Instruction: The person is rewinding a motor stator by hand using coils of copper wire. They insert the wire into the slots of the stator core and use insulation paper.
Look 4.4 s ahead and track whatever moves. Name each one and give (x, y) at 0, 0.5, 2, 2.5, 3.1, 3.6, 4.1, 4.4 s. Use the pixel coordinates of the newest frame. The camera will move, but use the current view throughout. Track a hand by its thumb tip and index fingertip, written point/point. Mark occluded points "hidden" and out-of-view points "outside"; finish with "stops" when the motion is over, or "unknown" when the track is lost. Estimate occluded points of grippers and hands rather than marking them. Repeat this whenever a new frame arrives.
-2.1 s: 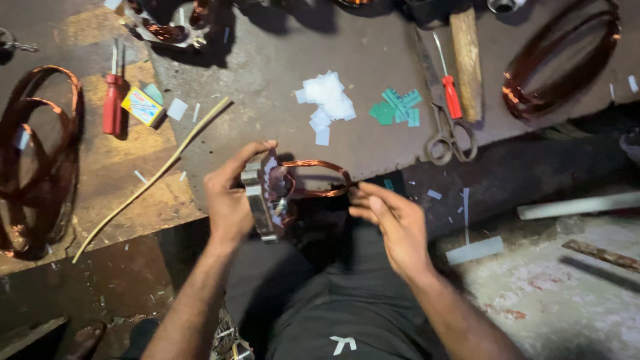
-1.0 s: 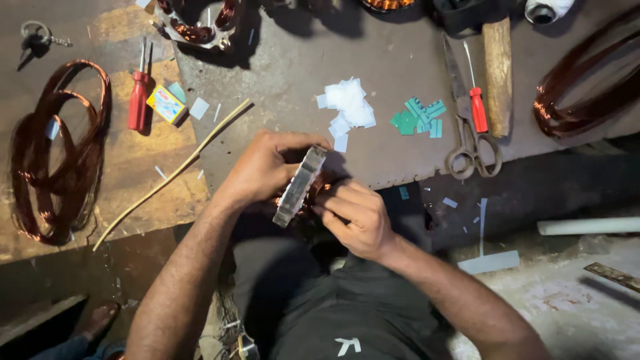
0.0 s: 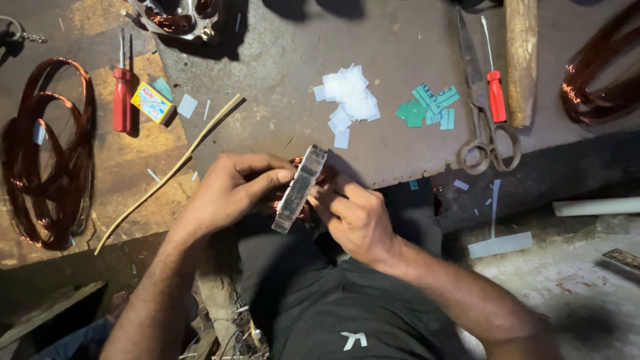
metal stator core with copper windings: (300, 189) (296, 191) (297, 191) (294, 187) (292, 190) (290, 193) (295, 197) (289, 197)
left hand: (288, 179)/(295, 174) (297, 192)/(307, 187) (290, 193)/(292, 181) (288, 193)/(292, 180) (283, 196)/(287, 181) (283, 196)/(286, 183) (286, 199)/(284, 187) (279, 195)/(276, 187)
right hand: (319, 204)/(313, 193) (327, 216)/(314, 203) (315, 209)/(311, 195) (309, 202)/(312, 192) (304, 204)/(306, 187) (305, 205)/(305, 189) (307, 206)/(302, 188) (307, 206)/(306, 193)

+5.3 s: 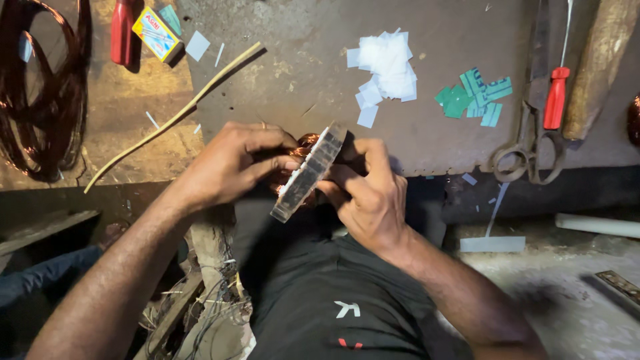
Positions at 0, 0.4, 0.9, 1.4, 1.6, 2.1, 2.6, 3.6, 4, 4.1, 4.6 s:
metal stator core with copper windings: (309, 174) (310, 172) (310, 177) (312, 180) (312, 178) (318, 168) stops
small white insulation paper piece: (367, 116) (367, 116) (367, 116) (367, 116) (367, 116) (373, 184) (347, 238) (325, 168) (323, 173) stops
left hand: (295, 167)/(295, 152) (303, 165)/(298, 151) (305, 168)/(323, 135) (306, 166)/(322, 135) (309, 166)/(325, 134) (263, 213)/(257, 209) (338, 257)/(342, 240) (305, 152)/(307, 125) (309, 152)/(317, 132) (309, 152)/(319, 133) (315, 162)/(316, 132)
right hand: (321, 184)/(325, 168) (344, 196)/(327, 184) (340, 199)/(324, 192) (347, 199)/(332, 190) (379, 170)/(375, 153) (382, 200)/(385, 191) (355, 257)/(359, 246) (334, 183)/(334, 173) (357, 188)/(334, 174) (362, 187)/(333, 175) (335, 188)/(337, 174)

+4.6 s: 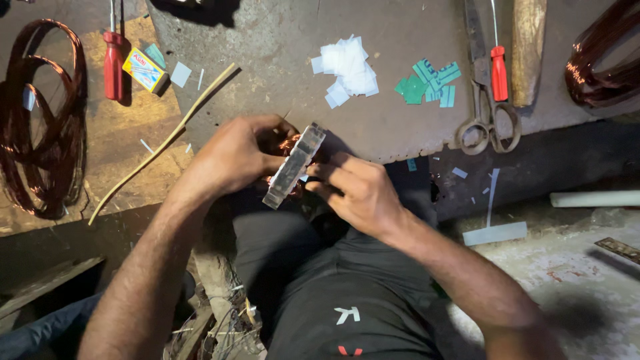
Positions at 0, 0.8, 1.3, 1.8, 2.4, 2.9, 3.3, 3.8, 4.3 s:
metal stator core with copper windings: (295, 166) (296, 166) (291, 161) (290, 166) (283, 163) (290, 158) (290, 159) (287, 154) (286, 156)
left hand: (294, 164)/(292, 140) (291, 157)/(294, 137) (282, 153)/(292, 133) (283, 157)/(291, 134) (275, 150)/(272, 84) (273, 137)/(287, 96) (275, 139)/(286, 93) (274, 147)/(274, 69) (276, 140)/(290, 101)
right hand: (314, 184)/(314, 172) (308, 182)/(309, 172) (326, 186)/(303, 173) (318, 186)/(306, 174) (318, 162)/(327, 138) (314, 148)/(322, 131) (316, 143)/(317, 132) (323, 146)/(318, 128) (316, 150)/(313, 127)

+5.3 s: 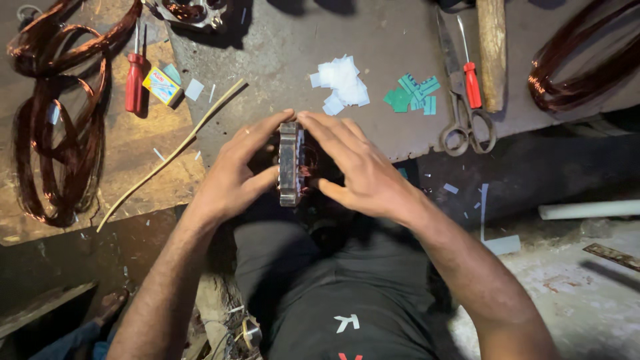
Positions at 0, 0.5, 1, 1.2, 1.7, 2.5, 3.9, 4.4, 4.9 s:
left hand: (286, 167)/(284, 110) (279, 159)/(268, 127) (283, 149)/(295, 160) (286, 147)/(293, 164) (287, 145)/(296, 160) (284, 165)/(278, 145) (276, 154)/(277, 146) (290, 153)/(292, 118) (283, 157)/(297, 125)
right hand: (322, 178)/(306, 115) (319, 168)/(315, 112) (320, 163)/(314, 152) (318, 172)/(313, 167) (321, 179)/(317, 166) (320, 166)/(316, 157) (309, 159)/(314, 154) (309, 160)/(312, 146) (308, 157)/(309, 144)

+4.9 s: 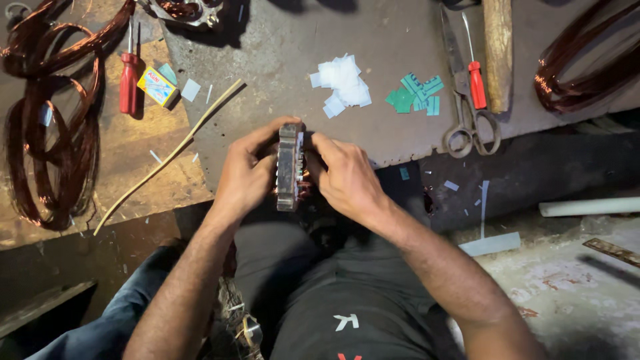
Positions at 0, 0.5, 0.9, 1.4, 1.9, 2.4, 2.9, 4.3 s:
left hand: (281, 156)/(296, 124) (276, 157)/(289, 157) (279, 163)/(291, 162) (282, 167)/(280, 144) (280, 171)/(283, 147) (276, 154)/(278, 147) (281, 143)/(282, 129) (269, 151)/(264, 125)
right hand: (307, 157)/(307, 144) (339, 152)/(321, 140) (327, 174)/(323, 159) (319, 162)/(313, 152) (317, 154)/(312, 141) (307, 166)/(310, 152) (313, 164)/(318, 145) (346, 169)/(347, 141)

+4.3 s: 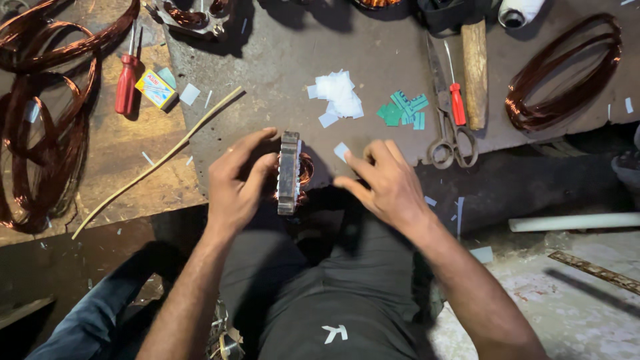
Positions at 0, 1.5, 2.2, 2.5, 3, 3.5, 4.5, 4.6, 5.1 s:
small white insulation paper piece: (342, 152) (306, 159) hidden hidden hidden hidden hidden hidden hidden
left hand: (271, 157)/(267, 132) (258, 150)/(255, 131) (278, 167)/(297, 124) (277, 164)/(297, 127) (294, 158)/(294, 132) (271, 169)/(295, 125) (283, 143)/(281, 141) (287, 143)/(284, 142) (289, 152)/(290, 144)
right hand: (342, 178)/(344, 152) (317, 168)/(317, 161) (317, 162)/(319, 158) (320, 162)/(319, 160) (310, 170)/(315, 159) (308, 159)/(315, 139) (288, 222)/(295, 205) (281, 222)/(288, 202) (283, 213)/(285, 201)

